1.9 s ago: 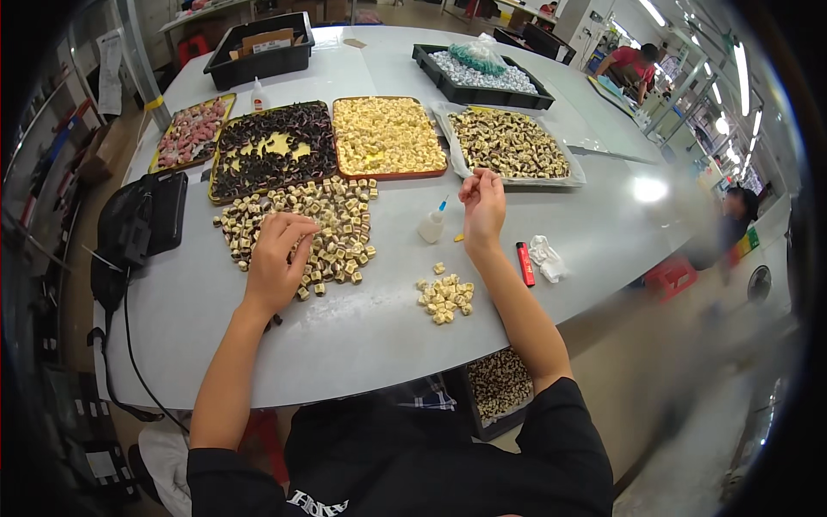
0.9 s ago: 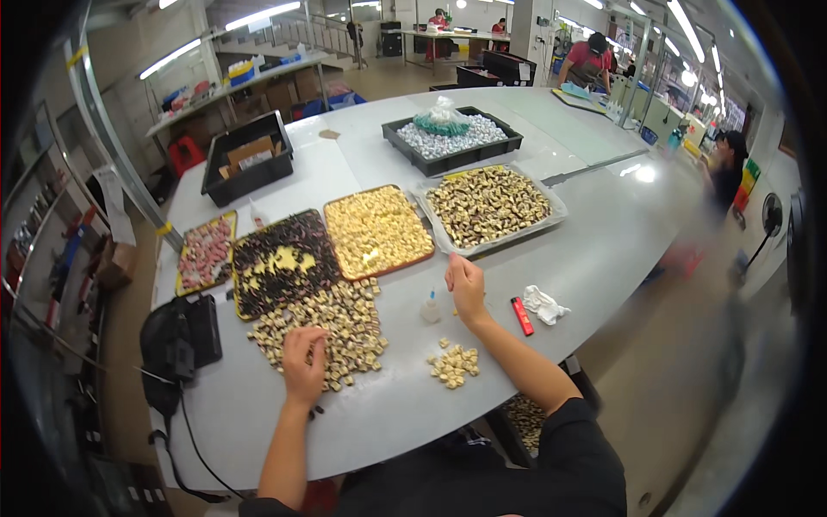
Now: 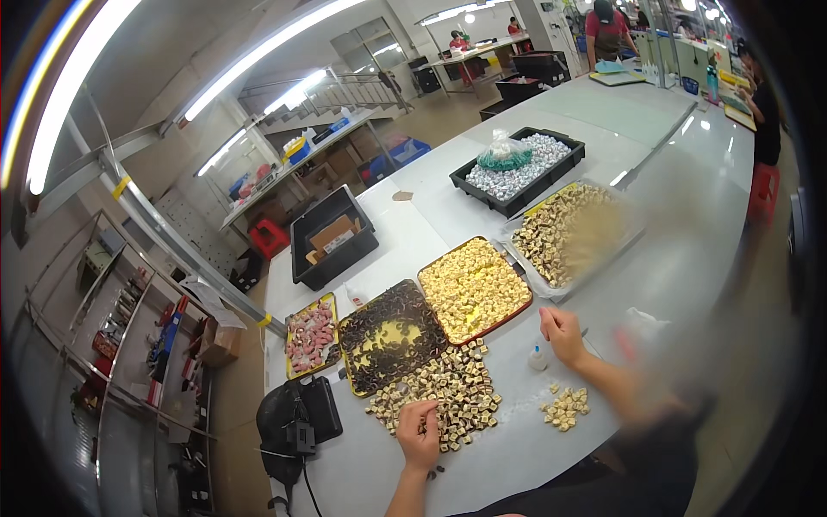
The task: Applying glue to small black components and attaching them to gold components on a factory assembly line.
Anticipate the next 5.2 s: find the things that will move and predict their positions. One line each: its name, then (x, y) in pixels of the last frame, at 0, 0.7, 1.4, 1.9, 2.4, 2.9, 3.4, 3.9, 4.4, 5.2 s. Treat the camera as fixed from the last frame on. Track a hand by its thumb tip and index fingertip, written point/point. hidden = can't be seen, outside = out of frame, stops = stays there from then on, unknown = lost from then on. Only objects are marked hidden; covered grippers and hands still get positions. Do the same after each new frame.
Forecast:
left hand: (432, 410)/(434, 404) (424, 411)/(427, 406) (423, 411)/(426, 407) (423, 413)/(425, 408) (426, 414)/(428, 409) (424, 413)/(426, 409) (412, 411)/(412, 407) (428, 481)/(412, 467) (427, 477)/(414, 468) (426, 474)/(414, 470)
right hand: (543, 311)/(549, 333) (548, 309)/(552, 329) (556, 300)/(557, 323) (562, 299)/(564, 321) (564, 302)/(567, 324) (564, 303)/(568, 321) (561, 304)/(562, 326) (563, 308)/(550, 317) (553, 367)/(540, 347) (535, 358)/(537, 343)

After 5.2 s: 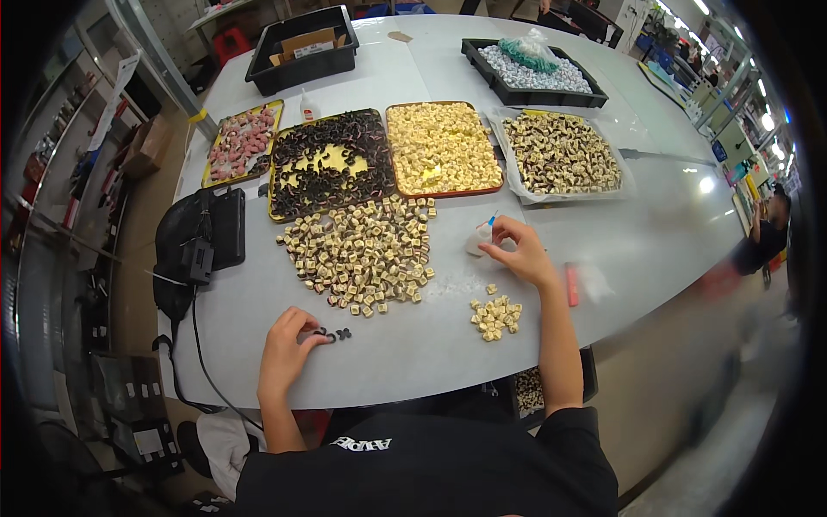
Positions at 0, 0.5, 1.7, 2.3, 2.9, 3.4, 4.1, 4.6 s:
glue bottle with blue nozzle: (479, 239) (481, 235) (494, 208) (472, 251) (464, 260) stops
small black curved component: (319, 332) (316, 332) (420, 317) (420, 318) (425, 322) stops
left hand: (325, 338)/(314, 330) (323, 341)/(314, 330) (419, 321)/(422, 307) (420, 324)/(424, 308) (427, 333)/(428, 312) stops
right hand: (482, 250)/(489, 235) (485, 243)/(492, 231) (503, 215)/(484, 202) (484, 244)/(457, 240) (471, 252)/(455, 258) (469, 259)/(452, 266) stops

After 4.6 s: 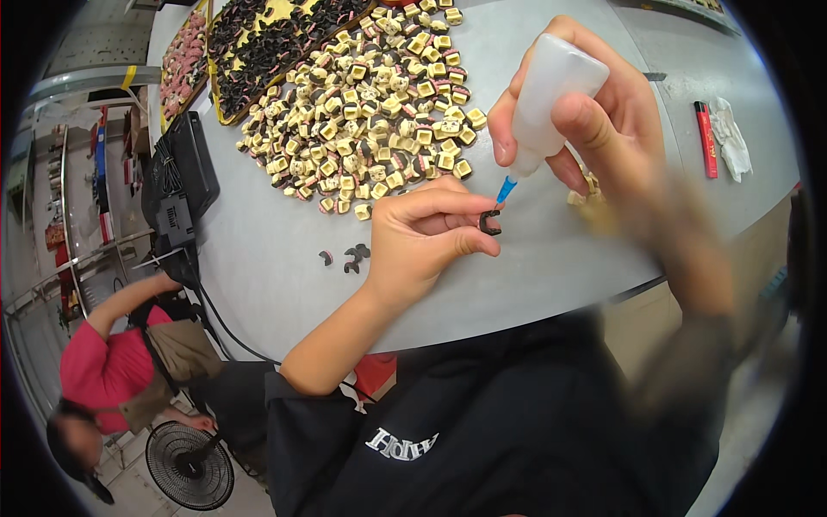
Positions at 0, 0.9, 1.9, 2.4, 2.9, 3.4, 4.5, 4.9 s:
glue bottle with blue nozzle: (552, 101) (567, 82) (563, 18) stops
small black curved component: (488, 222) (482, 213) (478, 199) (469, 207) (440, 201) (452, 208) (463, 157) (457, 198)
small gold cube component: (590, 154) (590, 154) (590, 154) (509, 131) (462, 184) (463, 203) (467, 169) (461, 206)
left hand: (493, 245)/(491, 203) (492, 240)/(488, 192) (484, 217)/(483, 183) (486, 227)/(472, 186) (462, 211)/(438, 183) (468, 215)/(453, 186) (460, 197)/(423, 160) (476, 212)/(452, 180)
right hand: (576, 98)/(524, 94) (566, 74)/(546, 53) (587, 81)/(618, 71) (527, 143)/(517, 128) (481, 188)/(468, 159) (476, 211)/(469, 168) (480, 176)/(433, 120) (479, 212)/(428, 131)

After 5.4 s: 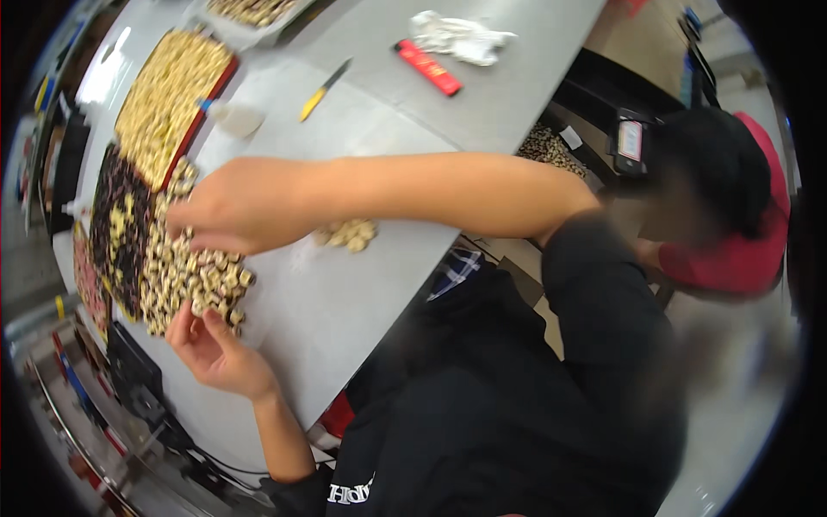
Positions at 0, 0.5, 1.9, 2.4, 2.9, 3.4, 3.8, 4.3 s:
empty black plastic crate: (607, 93) (607, 93) (607, 93) (607, 93) (607, 93) (513, 108) (517, 115) (499, 154)
left hand: (205, 313)/(186, 306) (206, 291)/(192, 283) (221, 293)/(211, 276) (231, 291)/(223, 275) (239, 288)/(232, 271) (236, 293)/(228, 276) (234, 295)/(227, 280) (230, 290)/(223, 275)
right hand: (201, 251)/(188, 236) (186, 227)/(181, 221) (189, 200)/(185, 193) (350, 190)/(345, 136) (496, 167)/(507, 165) (480, 148)/(492, 155) (498, 162)/(504, 170) (526, 233)/(531, 240)

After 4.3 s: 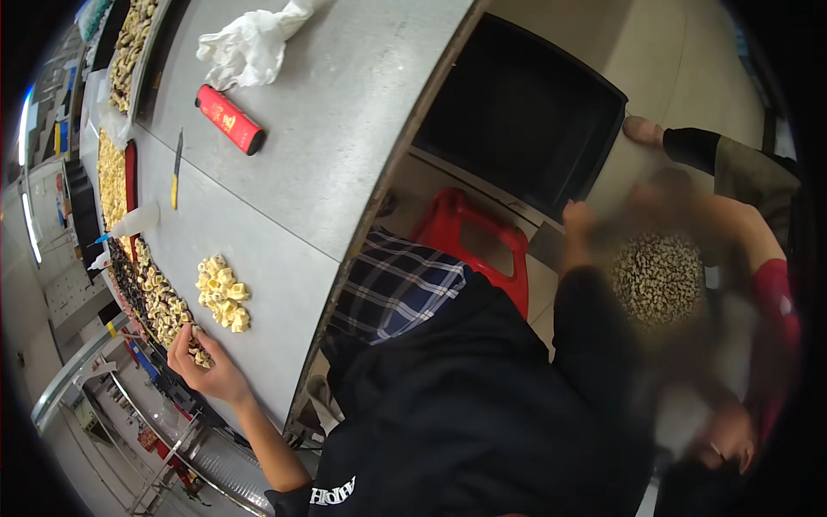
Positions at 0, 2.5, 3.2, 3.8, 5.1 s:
empty black plastic crate: (517, 114) (561, 153) (496, 241) stops
left hand: (197, 335)/(187, 326) (194, 326)/(182, 317) (196, 337)/(179, 335) (185, 349)/(173, 349) (240, 391)/(230, 388)
right hand: (568, 201)/(575, 208) (499, 156)/(504, 141) (585, 129)/(592, 123) (428, 22)/outside (154, 210)/(143, 191)

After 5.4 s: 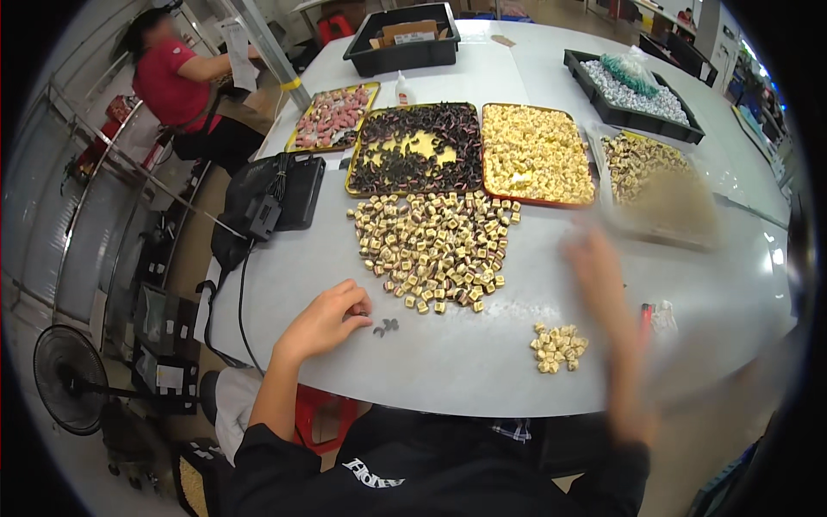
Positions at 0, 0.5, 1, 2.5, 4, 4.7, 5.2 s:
glue bottle with blue nozzle: (578, 239) (584, 233) (579, 261) (550, 297) (550, 300) (554, 256) (560, 252)
small black curved component: (366, 314) (423, 325) (493, 335) hidden (496, 346) (481, 324) (478, 317)
left hand: (366, 323)/(366, 311) (485, 307)/(493, 301) (494, 354)/(500, 334) unknown
right hand: (576, 249)/(578, 226) (579, 244)/(580, 219) (588, 255)/(573, 243) (553, 301)/(548, 292) (555, 311)/(559, 284) (552, 264)/(567, 239) (543, 326)/(546, 311)

